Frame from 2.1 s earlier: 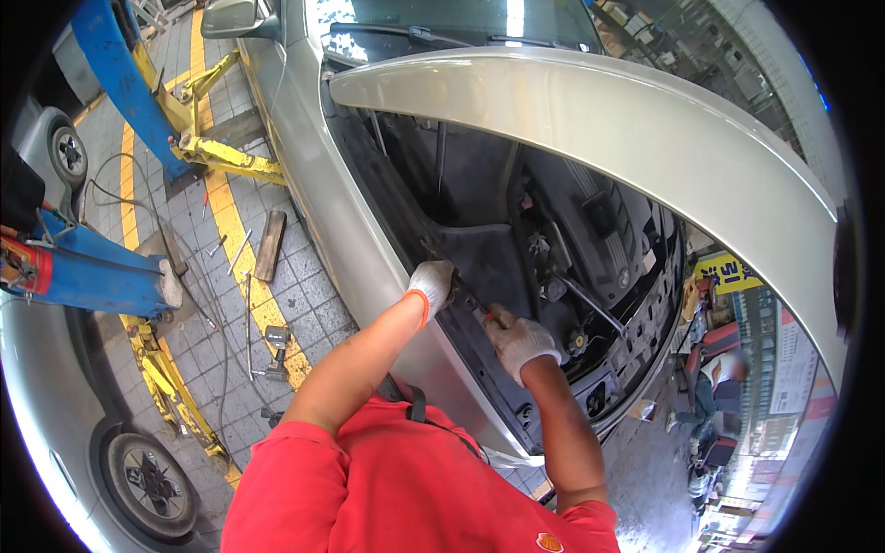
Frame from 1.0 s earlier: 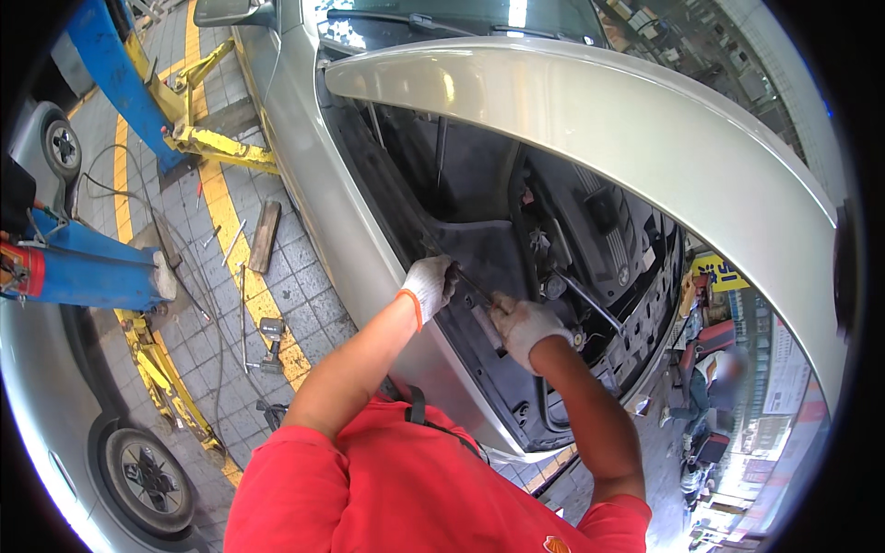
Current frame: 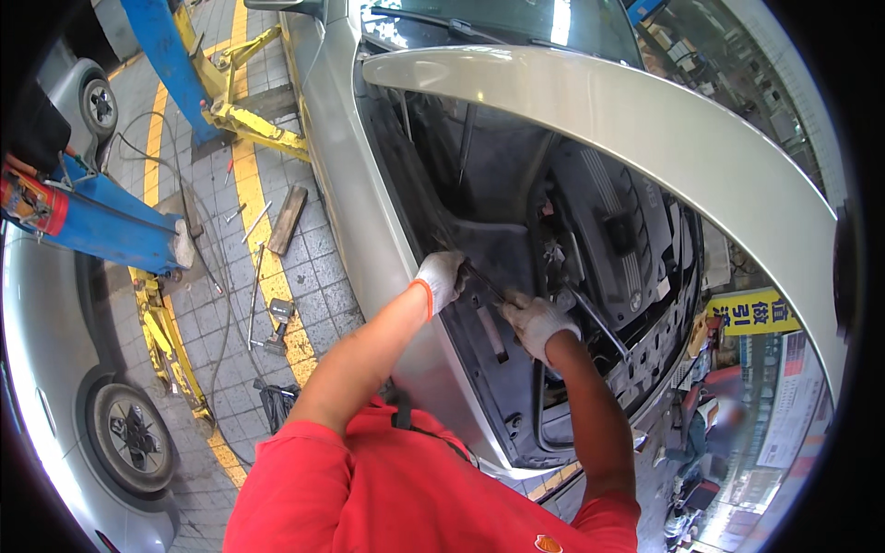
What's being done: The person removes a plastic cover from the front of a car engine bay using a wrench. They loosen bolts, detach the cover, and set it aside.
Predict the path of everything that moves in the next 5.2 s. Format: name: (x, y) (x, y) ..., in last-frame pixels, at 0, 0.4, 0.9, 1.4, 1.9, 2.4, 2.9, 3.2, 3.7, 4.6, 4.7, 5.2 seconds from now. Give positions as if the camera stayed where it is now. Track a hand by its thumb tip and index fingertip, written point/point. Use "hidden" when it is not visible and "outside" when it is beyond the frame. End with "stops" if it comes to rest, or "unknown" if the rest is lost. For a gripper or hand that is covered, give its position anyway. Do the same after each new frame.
forked metal pry tool with red handle: (491, 288) (489, 291) (480, 296) (476, 298) (476, 298) (487, 319) (501, 322) (505, 339) (524, 362) (503, 403) (503, 399) (494, 395)
left hand: (463, 252)/(467, 261) (469, 262)/(472, 278) (471, 263)/(472, 279) (463, 264)/(465, 276) (468, 278)/(467, 274) (479, 276)/(477, 285) (455, 265)/(452, 249) (451, 243)/(452, 236) (478, 247)/(480, 249) (484, 70)/(461, 70) (482, 60)/(460, 67) (508, 70)/(490, 61)
right hand: (512, 321)/(500, 304) (502, 312)/(498, 300) (494, 324)/(492, 305) (489, 323)/(481, 305) (480, 314)/(485, 297) (490, 340)/(496, 327) (498, 364)/(495, 357) (500, 381)/(501, 369) (510, 395)/(510, 382) (493, 419)/(489, 412) (494, 418)/(490, 411) (487, 421)/(489, 405)

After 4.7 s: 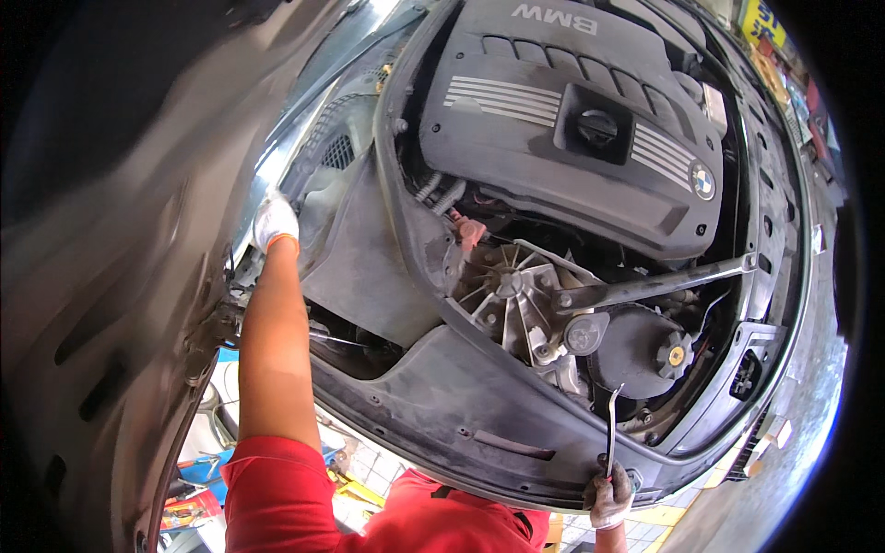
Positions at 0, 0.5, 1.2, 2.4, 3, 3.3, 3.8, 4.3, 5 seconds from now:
forked metal pry tool with red handle: (611, 442) (595, 450) (589, 446) (584, 416) (602, 419) (616, 404) (629, 392) (648, 381) (646, 431)
long black rubber seal strip: (498, 354) (498, 354) (498, 354) (498, 354) (498, 354) (498, 354) (498, 354) (523, 375) (507, 403)
left hand: (271, 185)/(280, 199) (270, 184)/(264, 188) (425, 330)/(415, 328) (418, 279)/(411, 275) (420, 279)/(413, 272) (417, 283)/(409, 273) (540, 393)/(560, 366) (536, 403)/(558, 384) (483, 374)/(511, 349)
right hand: (602, 477)/(602, 463) (595, 486)/(592, 467) (592, 484)/(590, 462) (615, 443)/(620, 435) (625, 446)/(631, 440) (622, 449)/(631, 442) (620, 448)/(631, 430) (629, 441)/(637, 427) (615, 465)/(627, 456)

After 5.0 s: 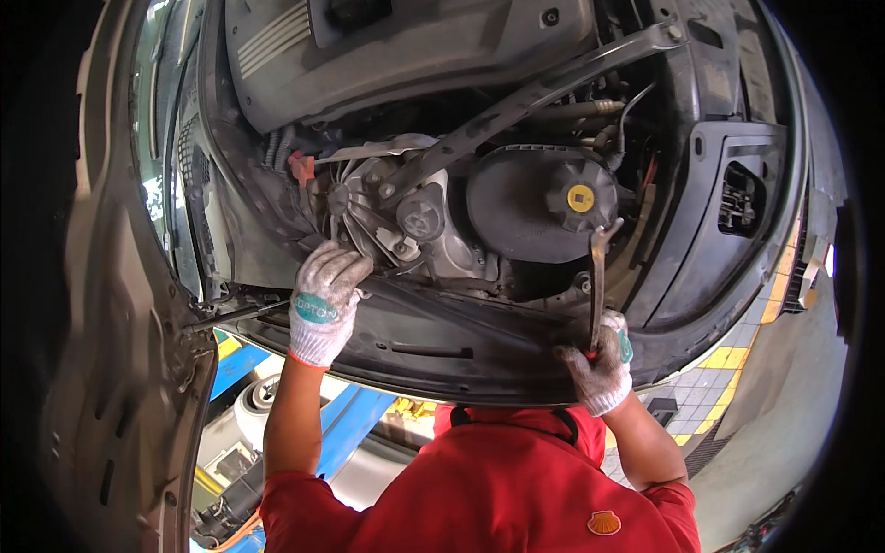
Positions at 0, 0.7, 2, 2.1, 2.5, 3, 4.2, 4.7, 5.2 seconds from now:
forked metal pry tool with red handle: (597, 300) (368, 254) (322, 220) (331, 206) (329, 196) (434, 174) (557, 361) (579, 312) (518, 283)
long black rubber seal strip: (422, 303) (397, 287) (363, 265) (363, 251) (355, 236) (348, 221) (413, 250) (425, 276) (421, 299)
left hand: (360, 290)/(368, 259) (376, 292)/(374, 259) (363, 266)/(335, 238) (361, 257)/(332, 231) (313, 228)/(304, 216) (273, 205)/(241, 198) (421, 289)/(403, 253) (417, 278)/(406, 258) (403, 250)/(389, 271)
right hand: (564, 350)/(573, 339) (419, 318)/(432, 307) (362, 298)/(372, 278) (368, 282)/(374, 264) (365, 274)/(371, 257) (452, 290)/(452, 255) (598, 407)/(603, 383) (619, 372)/(625, 347) (587, 328)/(579, 307)

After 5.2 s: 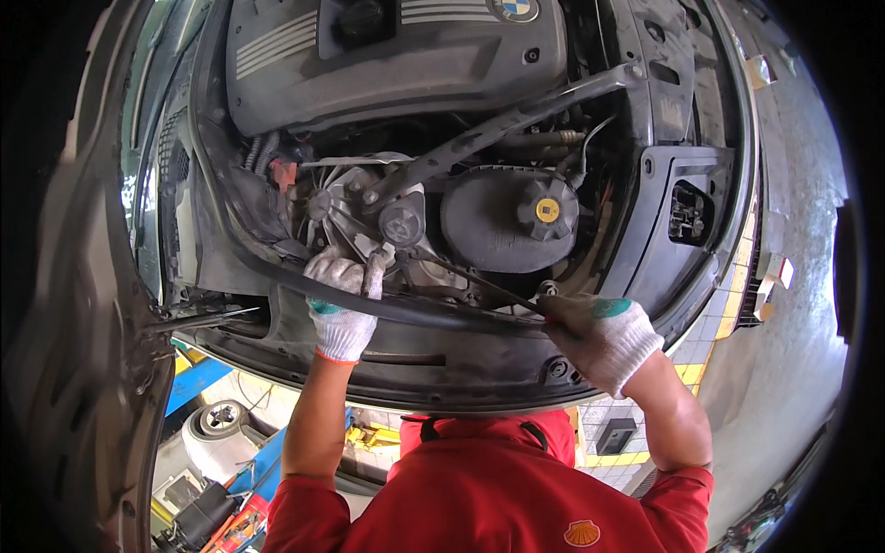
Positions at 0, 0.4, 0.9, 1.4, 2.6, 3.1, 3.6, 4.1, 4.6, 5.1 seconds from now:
forked metal pry tool with red handle: (491, 288) (483, 294) (473, 301) (485, 284) (469, 308) (485, 294) (479, 311) (475, 318) (460, 329) (456, 321)
left hand: (379, 259)/(365, 278) (383, 257)/(370, 275) (385, 258)/(373, 271) (386, 254)/(370, 276) (388, 258)/(373, 279) (384, 253)/(371, 270) (385, 256)/(373, 274) (418, 325)/(405, 294) (468, 344)/(458, 313) (483, 334)/(469, 320)
right hand: (557, 325)/(548, 308) (550, 333)/(544, 309) (540, 348)/(530, 316) (546, 318)/(535, 291) (528, 368)/(518, 337) (553, 337)/(541, 308) (530, 369)/(524, 338) (528, 380)/(522, 350) (509, 389)/(498, 350) (503, 398)/(492, 356)

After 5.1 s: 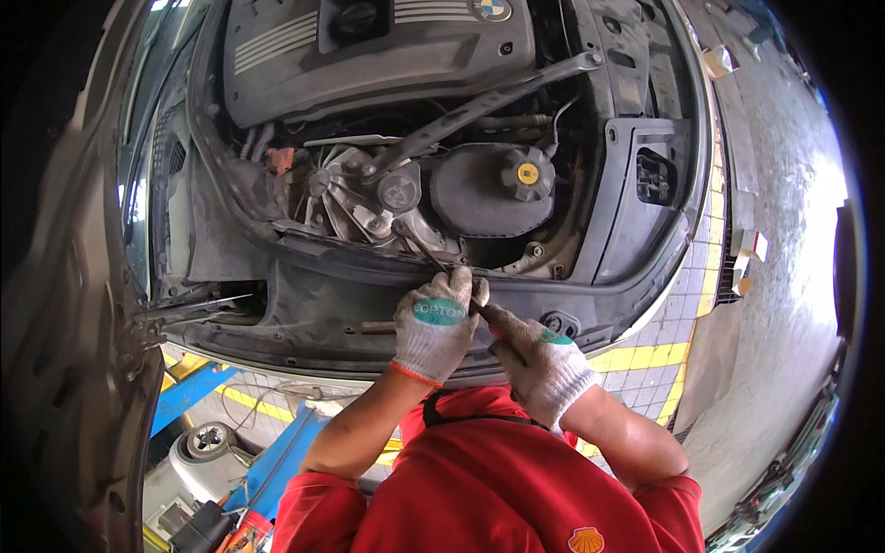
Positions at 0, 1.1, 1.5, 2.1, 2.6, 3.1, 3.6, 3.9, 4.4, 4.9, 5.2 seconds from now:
forked metal pry tool with red handle: (454, 279) (453, 282) (455, 280) (458, 280) (471, 280) (481, 265) (477, 271) (493, 267) (488, 259) (489, 234) (490, 244)
left hand: (479, 293)/(465, 281) (467, 293)/(459, 282) (482, 287)/(470, 283) (471, 303)/(475, 287) (476, 295)/(471, 278) (475, 274)/(468, 258) (488, 284)/(474, 259) (502, 276)/(495, 240) (495, 266)/(479, 249) (498, 239)/(474, 234) (491, 258)/(475, 245)
right hand: (507, 346)/(492, 307) (501, 341)/(488, 302) (506, 347)/(491, 309) (512, 347)/(496, 305) (518, 329)/(502, 294) (516, 303)/(503, 275) (523, 309)/(504, 283) (534, 288)/(512, 263) (539, 276)/(514, 253) (539, 245)/(516, 226) (537, 259)/(517, 234)

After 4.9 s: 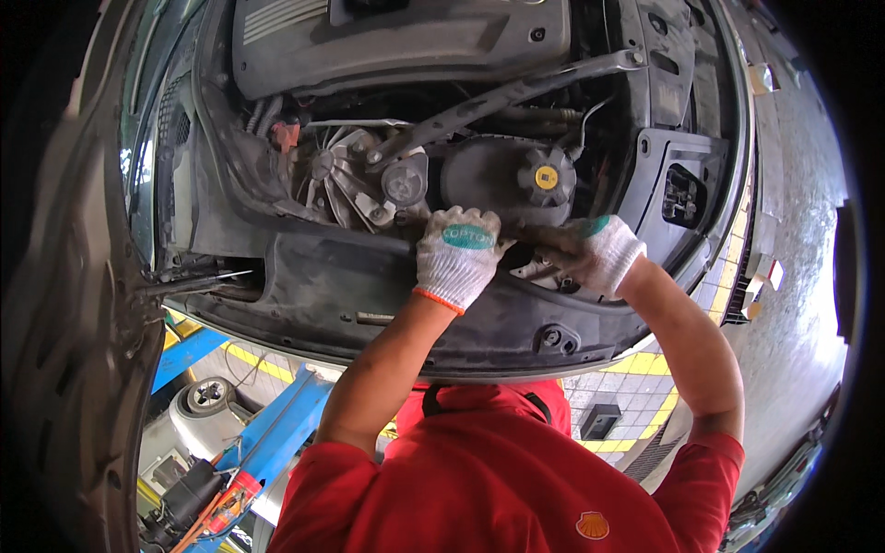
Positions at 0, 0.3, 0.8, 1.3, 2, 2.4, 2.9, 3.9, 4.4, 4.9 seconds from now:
forked metal pry tool with red handle: (498, 234) (497, 246) (495, 251) (501, 248) (522, 248) (514, 263) (525, 256) (541, 243) (593, 235) (609, 231)
left hand: (508, 239)/(483, 231) (498, 258)/(482, 243) (500, 233)/(480, 239) (507, 231)/(481, 238) (397, 213)/(392, 208) (388, 188)/(392, 167) (385, 192)/(382, 178) (393, 219)/(379, 200) (384, 188)/(376, 182) (216, 163)/(214, 164)
right hand: (549, 253)/(528, 228) (545, 270)/(526, 241) (532, 275)/(519, 251) (538, 269)/(531, 247) (561, 301)/(559, 276) (556, 315)/(558, 293) (561, 310)/(562, 285) (564, 303)/(571, 278) (584, 302)/(594, 282) (596, 290)/(607, 272)

